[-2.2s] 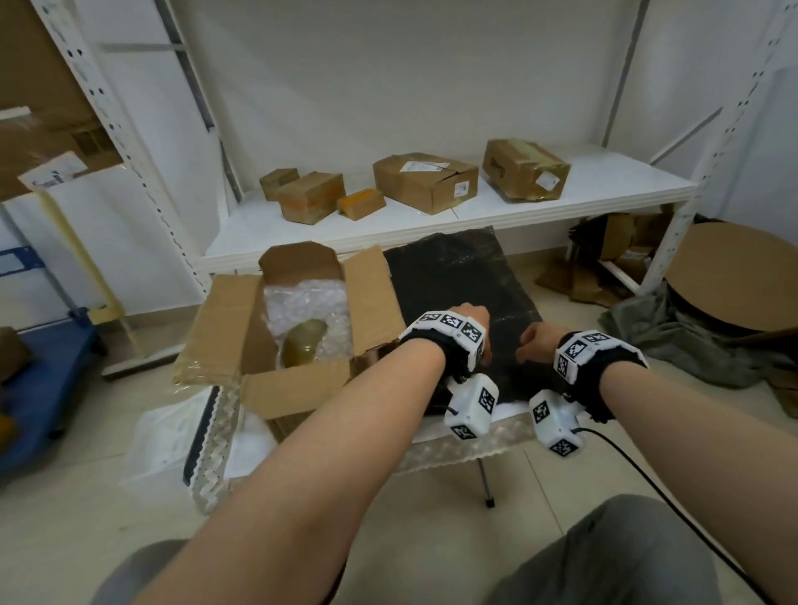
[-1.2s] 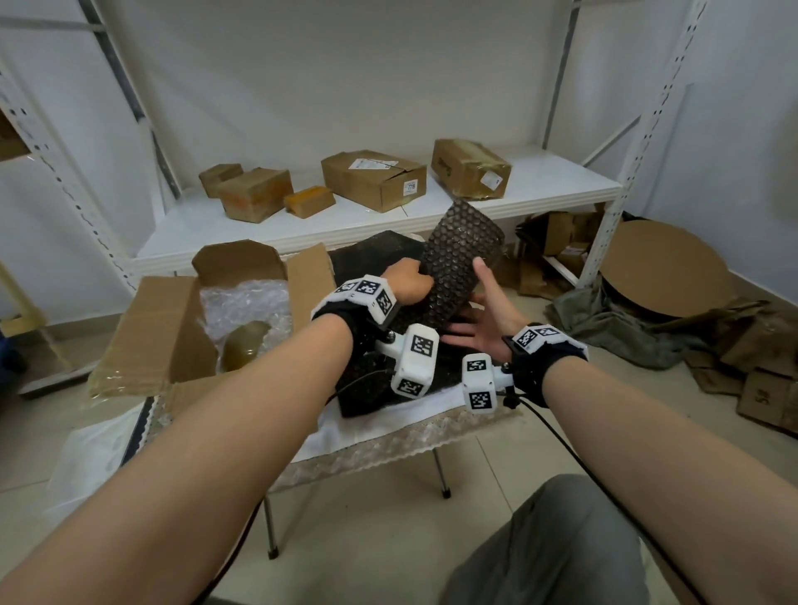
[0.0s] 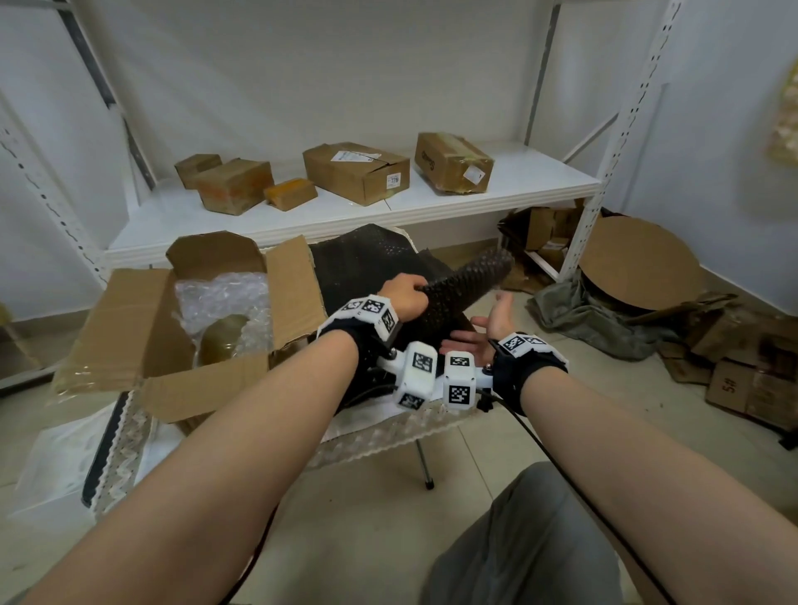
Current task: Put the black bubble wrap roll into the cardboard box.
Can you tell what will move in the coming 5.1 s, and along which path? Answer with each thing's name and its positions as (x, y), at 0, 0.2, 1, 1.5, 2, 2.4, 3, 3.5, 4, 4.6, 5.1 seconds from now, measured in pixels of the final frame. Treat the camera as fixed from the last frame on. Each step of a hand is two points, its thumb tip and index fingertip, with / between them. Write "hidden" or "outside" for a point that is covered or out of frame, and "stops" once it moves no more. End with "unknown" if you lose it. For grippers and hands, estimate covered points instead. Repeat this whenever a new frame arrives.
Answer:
black bubble wrap sheet: (456, 287) (458, 274) (458, 310) (444, 334) (429, 349) (429, 356) (416, 358) (428, 352) (424, 315) (421, 347) (414, 350)
left hand: (416, 302)/(430, 295) (415, 302)/(427, 299) (428, 327)/(419, 320) (415, 392)/(405, 350) (404, 394)/(403, 359) (414, 385)/(390, 358) (361, 350)/(366, 345) (395, 386)/(387, 352) (382, 329)/(386, 336) (405, 377)/(380, 360) (398, 343)/(387, 340)
right hand: (495, 289)/(461, 320) (476, 276)/(444, 303) (438, 328)/(444, 323) (430, 339)/(440, 344) (451, 321)/(474, 320) (465, 348)/(482, 330) (462, 341)/(482, 345) (476, 324)/(512, 325) (501, 308)/(463, 328) (421, 343)/(422, 348) (414, 344)/(413, 355)

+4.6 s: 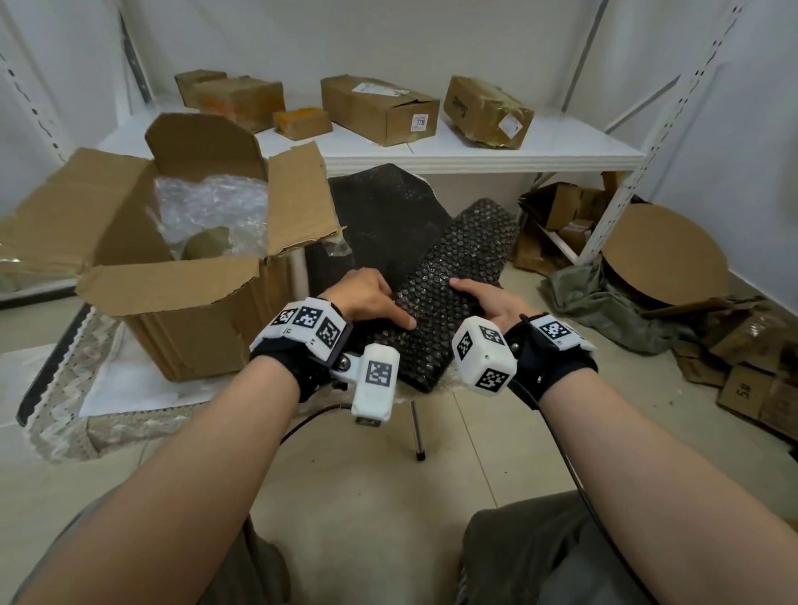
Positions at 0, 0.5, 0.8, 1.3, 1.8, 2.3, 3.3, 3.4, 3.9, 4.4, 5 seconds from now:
black bubble wrap sheet: (443, 289) (436, 291) (434, 291) (433, 277) (425, 305) (428, 310) (426, 289) (430, 292) (425, 297) (472, 264) (249, 54)
left hand: (421, 321)/(391, 302) (418, 279)/(403, 277) (404, 285)/(411, 278) (418, 275)/(403, 252) (408, 306)/(398, 238) (416, 281)/(415, 232) (430, 233)/(410, 220) (435, 260)/(418, 235) (420, 268)/(413, 249) (472, 228)/(450, 204) outside
right hand: (443, 286)/(441, 296) (436, 284)/(432, 299) (466, 267)/(447, 280) (444, 279)/(441, 289) (445, 297)/(445, 238) (453, 275)/(454, 240) (447, 259)/(460, 242) (450, 255)/(456, 248) (442, 277)/(446, 258) (488, 244)/(465, 247) (273, 77)/(270, 20)

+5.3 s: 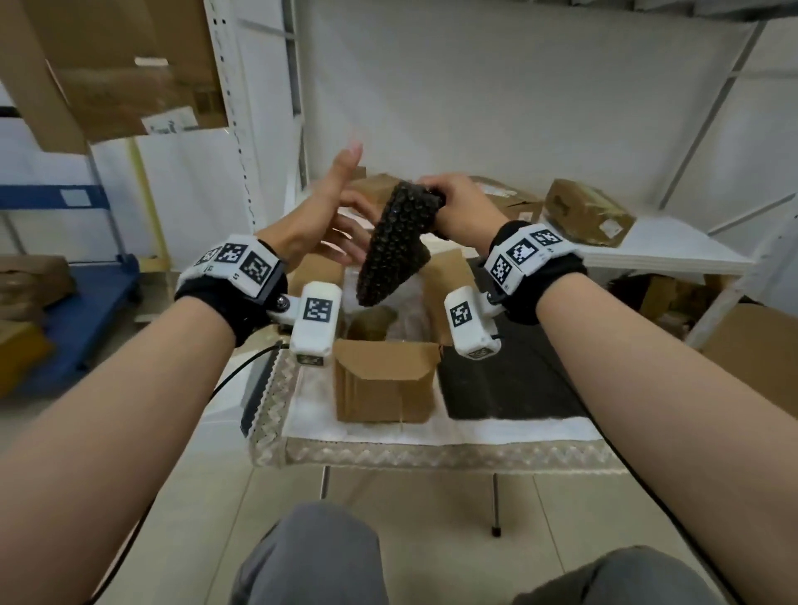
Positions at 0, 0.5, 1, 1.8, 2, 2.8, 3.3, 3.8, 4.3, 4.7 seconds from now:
black bubble wrap sheet: (397, 241) (371, 298) (365, 317) (360, 322) (357, 333) (346, 326) (340, 344) (349, 334) (365, 326) (362, 333)
left hand: (358, 144)/(379, 225) (395, 253)/(370, 279) (388, 278)/(359, 304) (349, 315)/(354, 285) (346, 324)/(347, 309) (342, 318)/(343, 306) (355, 298)/(355, 296) (344, 319)/(360, 307) (375, 344)/(357, 304) (346, 341)/(354, 309)
right hand: (431, 221)/(407, 215) (395, 268)/(371, 262) (391, 304)/(386, 308) (362, 307)/(370, 285) (360, 309)/(362, 293) (374, 334)/(361, 331) (390, 340)/(359, 348) (382, 318)/(367, 321) (426, 306)/(423, 287) (433, 301)/(417, 293)

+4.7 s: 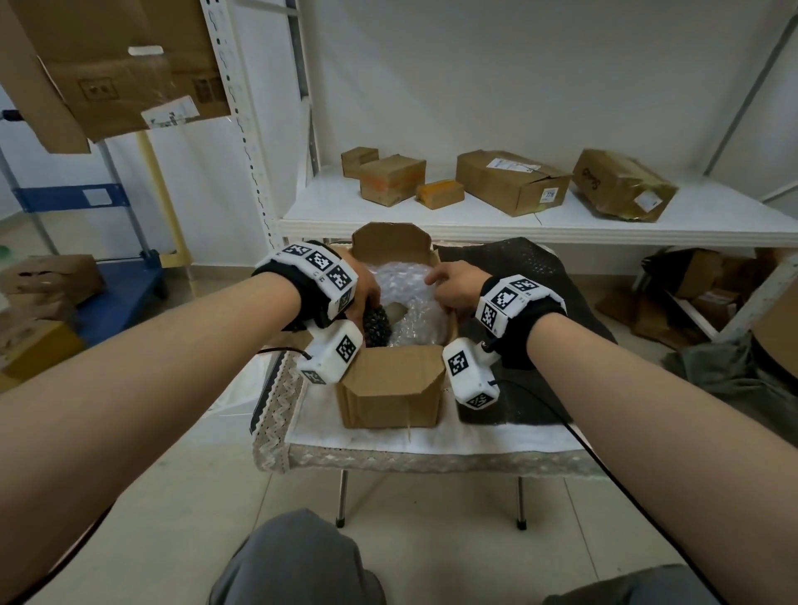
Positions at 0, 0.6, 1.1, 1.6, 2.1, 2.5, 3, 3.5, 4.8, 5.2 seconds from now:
black bubble wrap sheet: (374, 327) (340, 308) stops
black bubble wrap sheet: (530, 349) (530, 349) (530, 349) (530, 349) (556, 311) (564, 325) (555, 340) (547, 336) (549, 330) (557, 332)
left hand: (353, 340)/(362, 304) (417, 296)/(398, 275) (552, 320)/(530, 306) (549, 425)/(536, 388) (565, 383)/(555, 376) (576, 368)/(555, 364) (519, 389)/(507, 389) (561, 416)/(551, 385) (573, 372)/(543, 359) (539, 360)/(544, 347)
right hand: (446, 294)/(428, 285) (463, 264)/(473, 253) (553, 302)/(553, 308) (596, 376)/(588, 375) (581, 357)/(574, 364) (606, 376)/(601, 377) (594, 382)/(619, 380) (578, 370)/(600, 359) (563, 378)/(563, 356) (614, 339)/(620, 325)

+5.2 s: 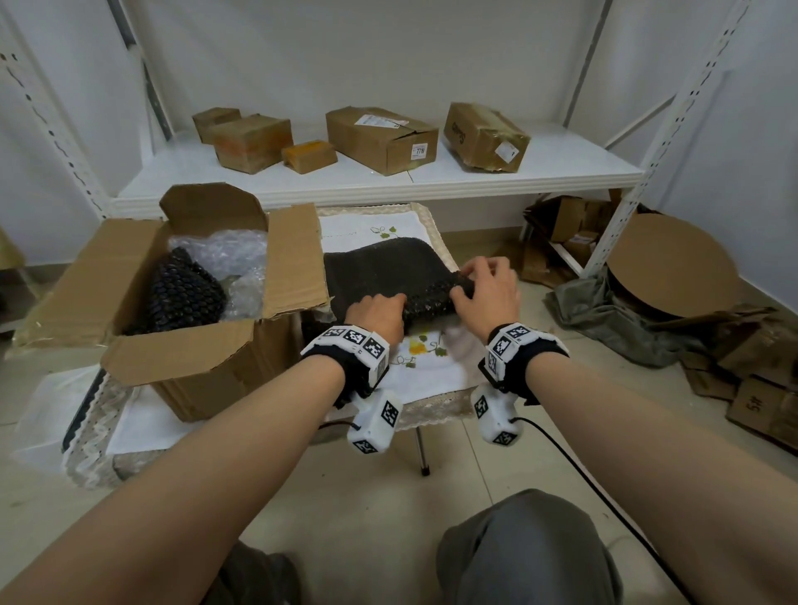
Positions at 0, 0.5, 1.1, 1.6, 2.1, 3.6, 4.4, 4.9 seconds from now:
black bubble wrap sheet: (399, 287) (418, 315) (407, 314) (428, 294) (447, 284) (326, 172) (216, 232) (236, 244)
left hand: (394, 317)/(401, 304) (404, 306)/(399, 308) (425, 351)/(398, 323) (417, 299)/(404, 288) (450, 285)/(441, 290) (286, 186)/(286, 167) (172, 131)/(171, 159) (187, 152)/(234, 172)
right hand: (457, 286)/(463, 273) (458, 296)/(455, 283) (437, 306)/(438, 310) (475, 270)/(491, 291) (448, 279)/(433, 293) (343, 205)/(334, 166) (184, 205)/(228, 192) (183, 176)/(202, 211)

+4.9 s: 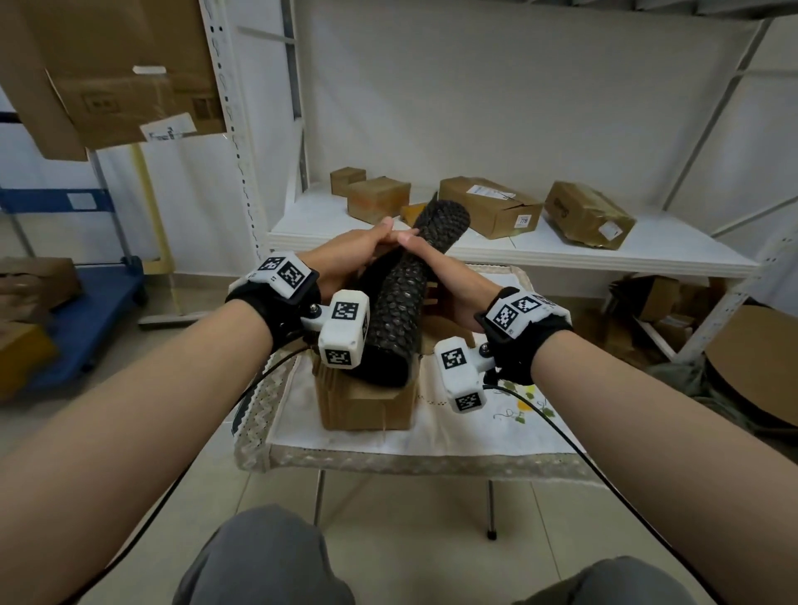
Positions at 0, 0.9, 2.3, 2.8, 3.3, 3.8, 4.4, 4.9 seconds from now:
black bubble wrap sheet: (401, 289) (401, 225) (374, 311) (381, 274) (377, 280) (364, 307) (366, 314) (359, 327)
left hand: (395, 220)/(416, 236) (377, 237)/(387, 211) (341, 266)/(365, 264) (369, 287)/(370, 288) (345, 261)/(350, 262) (348, 247)/(357, 233) (353, 327)/(363, 274) (356, 350)/(356, 297)
right hand: (399, 239)/(391, 263) (409, 251)/(408, 223) (386, 296)/(373, 270) (425, 261)/(407, 234) (408, 260)/(385, 235) (387, 293)/(369, 273) (383, 324)/(371, 276) (387, 354)/(368, 291)

